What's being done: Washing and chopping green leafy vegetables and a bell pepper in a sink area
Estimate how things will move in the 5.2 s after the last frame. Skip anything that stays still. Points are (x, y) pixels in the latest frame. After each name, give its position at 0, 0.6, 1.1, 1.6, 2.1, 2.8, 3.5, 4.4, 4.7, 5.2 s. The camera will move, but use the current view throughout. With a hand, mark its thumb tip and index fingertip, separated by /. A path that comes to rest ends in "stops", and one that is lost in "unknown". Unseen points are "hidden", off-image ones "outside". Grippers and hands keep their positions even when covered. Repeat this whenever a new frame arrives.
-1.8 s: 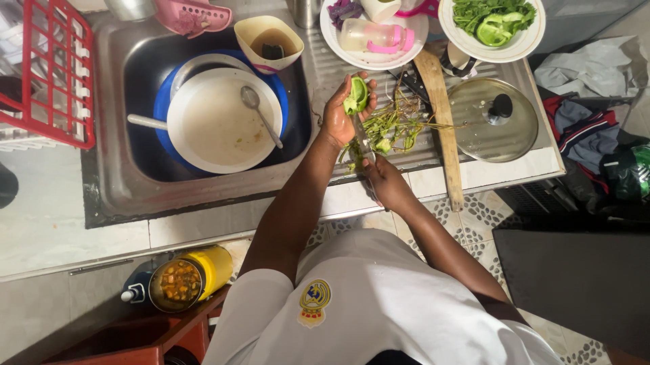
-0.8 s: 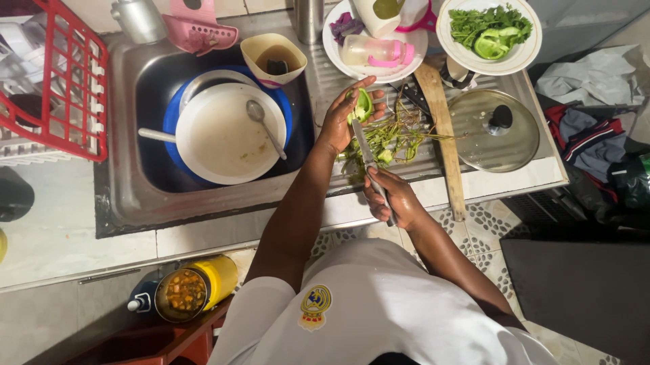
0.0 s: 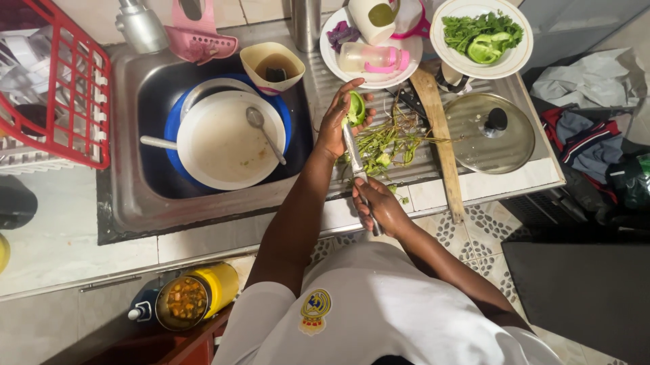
kitchen knife: (357, 168) (372, 187) (389, 170) (401, 129) (388, 100) (392, 112) (388, 122) outside outside (444, 77)
green bell pepper half: (355, 108) (358, 107) (359, 112) (359, 116) (374, 144) (362, 120) (358, 120) (410, 78) (488, 38) (486, 47)
green bell pepper half: (484, 50) (484, 50) (484, 50) (484, 50) (484, 50) (484, 50) (484, 50) (509, 25) (560, 37) (423, 110)
left hand: (346, 95)/(360, 80) (350, 96)/(363, 88) (364, 100)/(378, 97) (343, 93)/(371, 97) (388, 116)/(390, 103) (354, 99)/(372, 105) (352, 99)/(358, 99) (415, 68)/(414, 53) (497, 29)/(483, 19) (420, 80)/(435, 99)
right hand: (359, 179)/(352, 192) (374, 171)/(369, 184) (399, 163)/(401, 171) (385, 162)/(384, 164) (378, 125)/(385, 131) (376, 137)/(384, 135) (384, 141)/(394, 131) (530, 18)/(542, 14) (585, 29)/(593, 26) (443, 101)/(457, 82)

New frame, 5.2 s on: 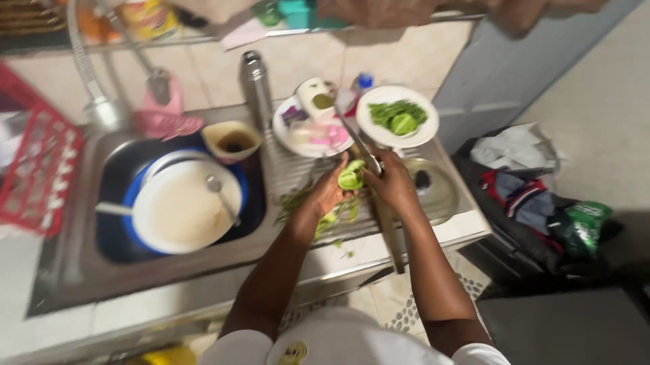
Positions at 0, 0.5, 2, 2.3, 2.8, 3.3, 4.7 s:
kitchen knife: (363, 150) (322, 214) (336, 235) (328, 224) (445, 137) (427, 151) (342, 185)
green bell pepper half: (403, 124) (403, 124) (403, 124) (403, 124) (403, 124) (383, 146) (285, 201)
green bell pepper half: (351, 176) (302, 177) (304, 176) (291, 173) (288, 172) (287, 176) (265, 187)
white plate for vegetables: (397, 117) (397, 117) (397, 117) (397, 117) (396, 121) (378, 135) (301, 201)
bunch of leafy green herbs: (394, 112) (394, 112) (394, 112) (394, 112) (394, 112) (376, 130) (302, 193)
left hand: (345, 152)/(363, 167) (294, 160)/(300, 162) (294, 164)/(304, 158) (299, 163)/(300, 158) (298, 165)/(286, 159) (282, 163)/(283, 162) (274, 188)/(270, 184)
right hand: (364, 169)/(374, 153) (328, 225)/(332, 231) (341, 224)/(336, 232) (338, 230)/(337, 236) (422, 140)/(426, 147) (403, 163)/(405, 168) (334, 207)/(348, 197)

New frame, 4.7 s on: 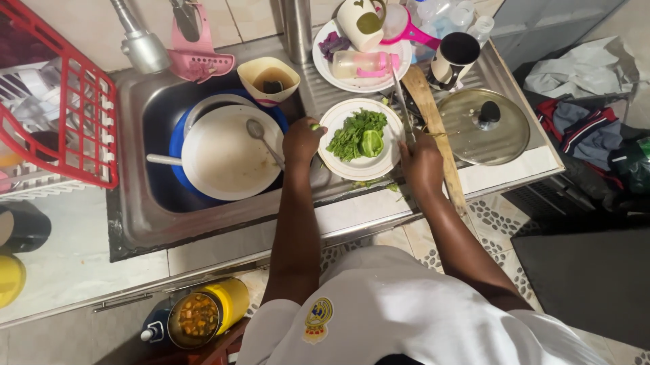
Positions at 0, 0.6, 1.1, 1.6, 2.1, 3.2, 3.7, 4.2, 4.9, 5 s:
kitchen knife: (405, 120) (346, 117) (392, 111) (419, 146) (389, 133) (382, 128) (372, 155) (384, 137) (379, 134) (374, 136)
green bell pepper half: (315, 127) (314, 123) (298, 115) (324, 113) (363, 118) (374, 122) (362, 118) (354, 116) (356, 121) (355, 122)
bunch of leafy green herbs: (354, 132) (357, 118) (341, 123) stops
left hand: (325, 127)/(319, 123) (324, 125)/(324, 117) (298, 108)/(300, 105) (306, 98)/(324, 98) (344, 102)/(353, 94) (371, 109)/(375, 109) (350, 103)/(363, 101) (336, 101)/(355, 97) (342, 102)/(354, 108) (346, 102)/(356, 108)
right hand: (397, 144)/(411, 132) (351, 145)/(357, 143) (390, 138)/(394, 138) (413, 166)/(421, 157) (395, 160)/(388, 156) (382, 154)/(385, 153) (372, 166)/(374, 168) (379, 165)/(385, 157) (379, 165)/(384, 159) (378, 166)/(382, 163)

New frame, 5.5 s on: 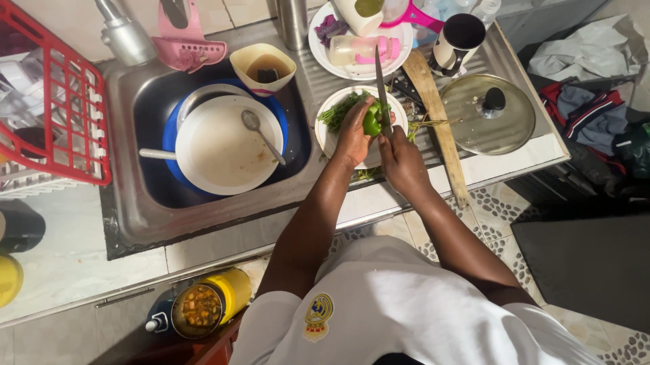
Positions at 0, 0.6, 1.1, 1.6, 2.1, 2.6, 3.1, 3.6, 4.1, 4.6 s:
kitchen knife: (384, 107) (377, 111) (377, 119) (366, 130) (395, 101) (377, 111) (372, 112) (378, 99) (381, 113) (417, 83)
green bell pepper half: (373, 119) (369, 119) (368, 122) (362, 118) (383, 117) (365, 107) (360, 107) (384, 110) (374, 112) (393, 121)
left hand: (371, 98)/(375, 102) (363, 96)/(369, 104) (366, 100)/(374, 104) (347, 96)/(361, 97) (374, 107)/(374, 100) (344, 92)/(377, 99) (336, 91)/(372, 90) (371, 97)/(384, 98) (357, 92)/(381, 96) (388, 109)/(399, 94)
right hand: (379, 141)/(384, 136) (376, 142)/(379, 142) (377, 150)/(380, 148) (371, 156)/(375, 155) (393, 130)/(389, 137) (377, 140)/(375, 147) (374, 141)/(375, 148) (377, 130)/(387, 122) (377, 141)/(386, 135) (402, 118)/(414, 114)

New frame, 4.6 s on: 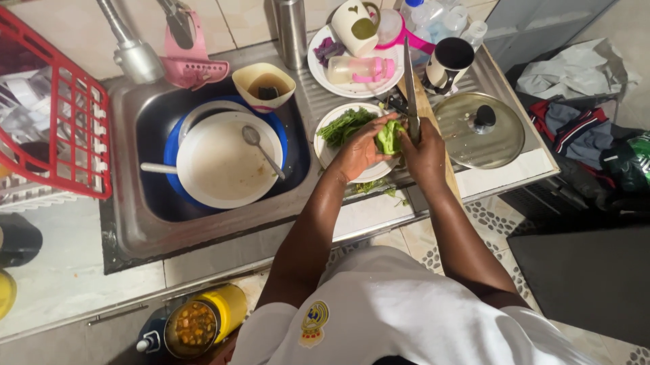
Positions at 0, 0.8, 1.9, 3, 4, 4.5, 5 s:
kitchen knife: (411, 101) (416, 106) (398, 107) (368, 152) (370, 159) (386, 155) (375, 163)
green bell pepper half: (390, 137) (384, 126) (382, 130) (371, 153) (372, 160) (378, 166) (371, 161)
left hand: (385, 126)/(395, 112) (378, 129)/(382, 106) (372, 122)/(384, 114) (373, 151)/(382, 140) (377, 159)/(383, 146) (379, 161)/(388, 149) (375, 162)/(381, 150)
right hand: (399, 134)/(409, 131) (396, 131)/(397, 134) (385, 135)/(396, 131) (395, 160)/(393, 155) (395, 165)/(392, 158) (408, 156)/(407, 155) (397, 167)/(394, 164)

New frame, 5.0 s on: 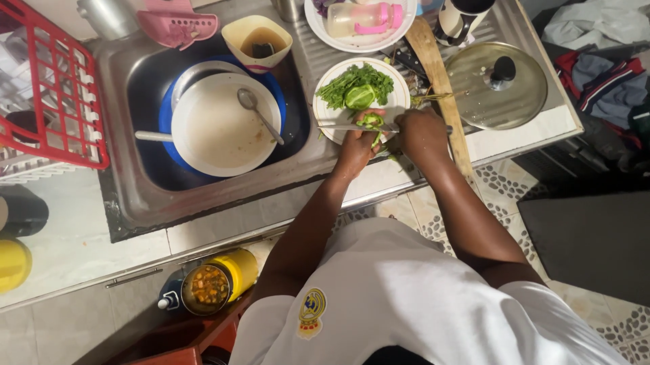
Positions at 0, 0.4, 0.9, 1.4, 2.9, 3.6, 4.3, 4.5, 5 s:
kitchen knife: (378, 128) (386, 122) (391, 113) (378, 125) (391, 111) (373, 111) stops
green bell pepper half: (373, 126) (376, 131) (376, 130) (371, 127) (358, 118) (360, 103) (367, 111) (368, 110) (373, 113)
left hand: (377, 127)/(384, 114) (378, 128)/(385, 112) (376, 123)/(383, 110) (374, 127)/(375, 111) (361, 124)/(361, 108) (362, 107)/(365, 91) (373, 116)/(380, 97) (373, 114)/(380, 96) (380, 118)/(387, 99)
right hand: (401, 132)/(398, 129) (407, 124)/(403, 122) (413, 115)/(411, 118) (400, 133)/(399, 128) (413, 125)/(412, 123) (397, 123)/(394, 117) (404, 112)/(397, 108) stops

